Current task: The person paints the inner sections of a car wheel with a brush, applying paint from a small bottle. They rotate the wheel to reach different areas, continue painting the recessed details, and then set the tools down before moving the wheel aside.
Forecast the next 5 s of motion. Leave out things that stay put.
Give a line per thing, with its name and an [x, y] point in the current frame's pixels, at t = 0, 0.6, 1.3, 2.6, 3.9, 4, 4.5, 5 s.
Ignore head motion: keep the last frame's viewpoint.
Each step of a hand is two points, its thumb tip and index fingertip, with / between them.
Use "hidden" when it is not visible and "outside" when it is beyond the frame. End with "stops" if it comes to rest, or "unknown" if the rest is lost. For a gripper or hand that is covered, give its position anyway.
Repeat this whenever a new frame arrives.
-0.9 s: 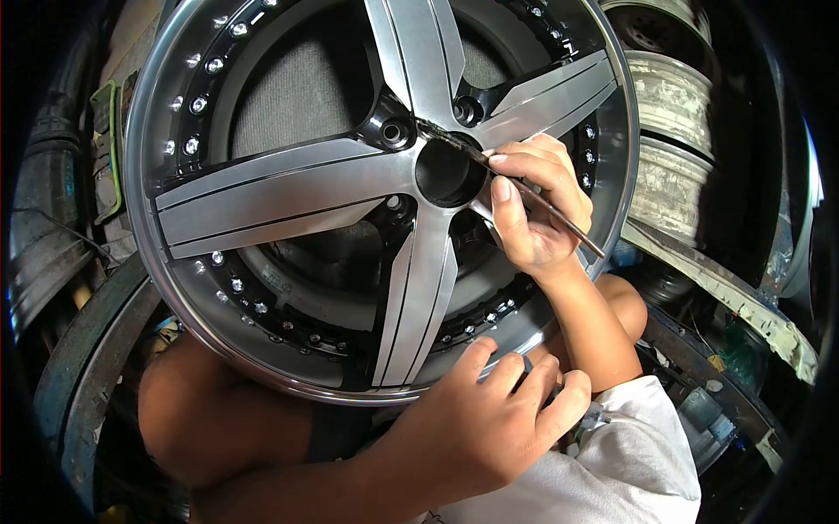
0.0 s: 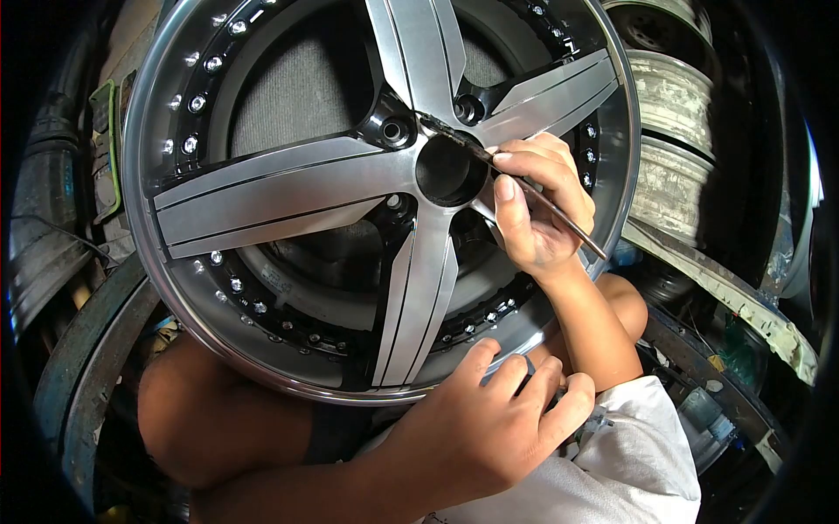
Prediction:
thin paintbrush: [515, 181] [517, 185] [516, 185] [683, 354] [643, 279] [637, 277] [651, 293] [659, 302]
small dark paint bottle: [524, 377] [525, 377] hidden [570, 415] [549, 368] [549, 370] [555, 393] [536, 432]
right hand: [496, 177]/[504, 158] [496, 182]/[501, 163] [496, 182]/[500, 163] [688, 339]/[701, 332] [630, 285]/[644, 279] [626, 282]/[638, 277] [625, 283]/[640, 282] [614, 300]/[636, 305]

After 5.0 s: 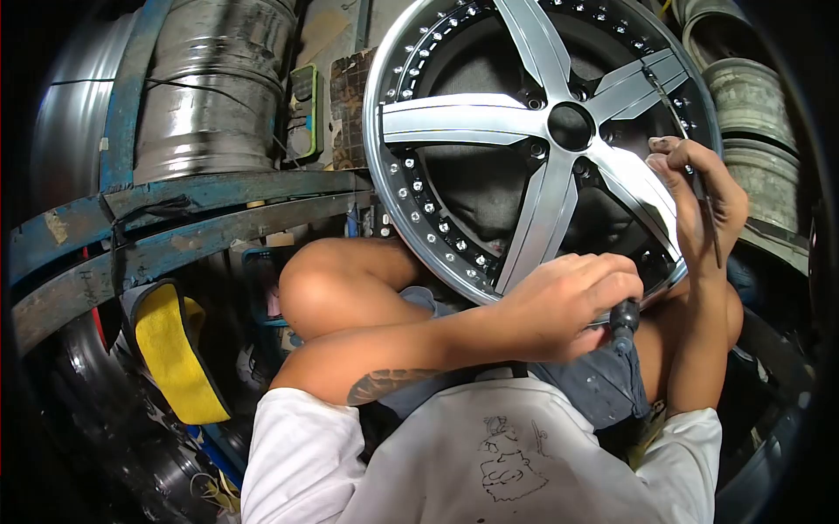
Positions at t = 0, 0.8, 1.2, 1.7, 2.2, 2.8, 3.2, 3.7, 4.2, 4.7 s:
thin paintbrush: [691, 157] [673, 148] [694, 177] [717, 297] [683, 430] hidden hidden hidden hidden hidden
small dark paint bottle: [623, 317] [635, 299] [648, 263] [682, 289] [666, 431] hidden hidden hidden hidden hidden
left hand: [604, 329]/[633, 296] [614, 307]/[647, 276] [627, 280]/[650, 233] [677, 311]/[684, 252] [615, 405]/[612, 404] [575, 409]/[574, 400] [578, 395]/[574, 385] [581, 394]/[577, 383] [581, 393]/[579, 383] [581, 386]/[577, 377]
right hand: [659, 161]/[670, 155] [657, 153]/[652, 134] [690, 207]/[677, 173] [659, 319]/[707, 285] [657, 429]/[675, 427] [641, 385]/[650, 371] [634, 380]/[633, 377] [634, 389]/[635, 386] [622, 399]/[627, 391] [628, 387]/[631, 381]

